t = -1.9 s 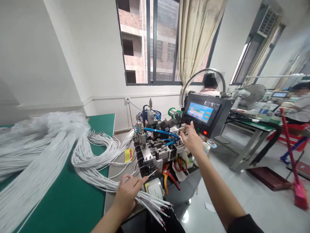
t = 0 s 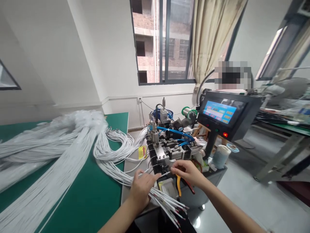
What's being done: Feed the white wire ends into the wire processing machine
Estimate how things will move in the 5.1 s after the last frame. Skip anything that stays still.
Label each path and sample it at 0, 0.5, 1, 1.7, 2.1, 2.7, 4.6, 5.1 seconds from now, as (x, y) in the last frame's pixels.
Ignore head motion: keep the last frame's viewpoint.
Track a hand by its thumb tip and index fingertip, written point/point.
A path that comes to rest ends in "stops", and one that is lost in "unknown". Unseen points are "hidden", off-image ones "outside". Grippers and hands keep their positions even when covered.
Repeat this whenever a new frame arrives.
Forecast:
bundle of white wires: (127, 180) (127, 179) (127, 178) (127, 180) (126, 179) (123, 180) (143, 182) (138, 182)
bunch of white wires with connectors: (139, 139) (139, 139) (139, 139) (139, 139) (139, 139) (139, 139) hidden (128, 122)
right hand: (173, 169)/(174, 174) (169, 170)/(169, 172) (166, 170)/(168, 172) (168, 169)/(171, 176) (168, 170)/(170, 175) (168, 178)/(168, 180) (149, 199)/(148, 192) (150, 197)/(148, 191)

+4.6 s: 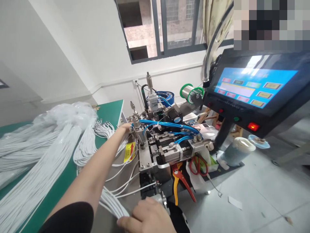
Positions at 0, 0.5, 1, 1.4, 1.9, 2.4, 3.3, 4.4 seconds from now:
bundle of white wires: (114, 206) (110, 204) (109, 203) (109, 204) (109, 203) (108, 204) (108, 203) (110, 205)
bunch of white wires with connectors: hidden (97, 118) (89, 122) (91, 123) (98, 124) (98, 127) (106, 134) (107, 133)
right hand: outside/(122, 221) (126, 225)/(123, 217) (128, 221)/(123, 216) (130, 222)/(123, 218) (128, 224)/(123, 218) (126, 225)/(123, 217) (123, 230)/(123, 218) (125, 224)/(122, 215)

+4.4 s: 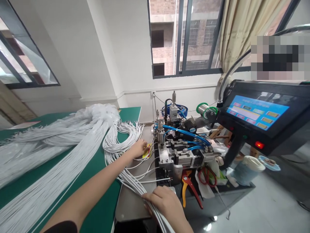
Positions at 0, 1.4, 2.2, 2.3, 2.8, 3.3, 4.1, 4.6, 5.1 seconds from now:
bundle of white wires: (136, 186) (138, 215) (140, 217) (140, 216) (142, 218) (143, 220) (141, 223) (143, 229) (146, 224)
single white wire: hidden (160, 179) (167, 179) (167, 179) (168, 179) (165, 180) (159, 172) hidden hidden
single white wire: hidden hidden hidden hidden hidden hidden (167, 228) (174, 194) (166, 184)
left hand: (149, 148)/(146, 148) (154, 179)/(157, 178) (155, 182)/(163, 180) (154, 183)/(165, 180) (150, 183)/(169, 178) (152, 182)/(161, 182) (154, 179)/(159, 174) (161, 202)/(166, 195) (158, 187)/(159, 188)
right hand: (146, 203)/(144, 196) (169, 208)/(161, 197) (172, 177)/(173, 183) (172, 176)/(173, 182) (171, 176)/(171, 183) (175, 179)/(175, 184) outside (184, 194)/(185, 191) (174, 180)/(174, 176)

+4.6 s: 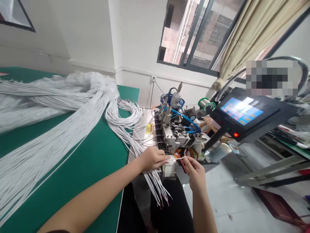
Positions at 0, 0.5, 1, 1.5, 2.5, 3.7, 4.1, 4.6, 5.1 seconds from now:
single white wire: (176, 159) (170, 152) (169, 150) (166, 151) hidden hidden hidden hidden hidden
single white wire: hidden hidden hidden hidden (159, 176) (165, 155) (169, 159) (169, 151) (167, 149)
left hand: (167, 162)/(170, 159) (164, 153)/(163, 155) (159, 154)/(166, 151) (158, 153)/(161, 152) (161, 147)/(163, 147) (162, 153)/(159, 154) (166, 157)/(165, 159) (159, 151)/(163, 150) (159, 153)/(168, 150)
right hand: (185, 158)/(182, 158) (179, 149)/(176, 148) (173, 149)/(173, 153) (172, 149)/(172, 154) (162, 177)/(160, 182) (169, 156)/(169, 158) (173, 158)/(172, 162) (174, 149)/(173, 153) (172, 149)/(173, 153)

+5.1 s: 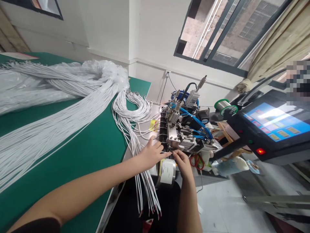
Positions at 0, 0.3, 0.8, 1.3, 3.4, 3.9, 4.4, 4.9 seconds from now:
bundle of white wires: (144, 177) (144, 179) (144, 179) (143, 180) (144, 170) (144, 167) (144, 174) (143, 177)
single white wire: hidden hidden hidden (152, 178) hidden hidden (170, 152) (163, 149)
left hand: (158, 154)/(169, 153) (160, 155)/(171, 152) (153, 154)/(159, 153) (159, 152)/(164, 149) (154, 150)/(163, 153) (157, 148)/(168, 152) (159, 153)/(171, 150) (151, 152)/(159, 150)
right hand: (174, 153)/(174, 157) (173, 152)/(174, 157) (177, 172)/(176, 177) (158, 183)/(156, 186) unknown

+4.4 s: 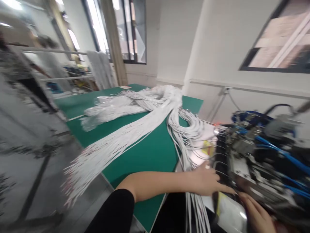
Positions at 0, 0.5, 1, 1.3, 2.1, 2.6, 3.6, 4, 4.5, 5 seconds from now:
bundle of white wires: (194, 202) (194, 206) (197, 211) (196, 218) (194, 210) (194, 209) (195, 211) (194, 210) (190, 209) (193, 215)
single white wire: (234, 194) (223, 183) hidden hidden hidden hidden hidden hidden hidden hidden
single white wire: hidden hidden (212, 231) (246, 230) (240, 202) (235, 195) (233, 194) (233, 194) hidden hidden
left hand: (216, 186)/(236, 192) (206, 180)/(216, 182) (219, 190)/(230, 190) (229, 218)/(239, 217) (218, 191)/(232, 196) (217, 186)/(231, 192) (215, 189)/(234, 194) (211, 185)/(228, 190) (211, 182)/(219, 178) (226, 213)/(236, 211)
right hand: (241, 193)/(239, 198) (260, 217)/(253, 217) outside outside (250, 208)/(245, 207) (242, 199)/(243, 208) (242, 198)/(242, 205) (246, 203)/(243, 208) outside outside

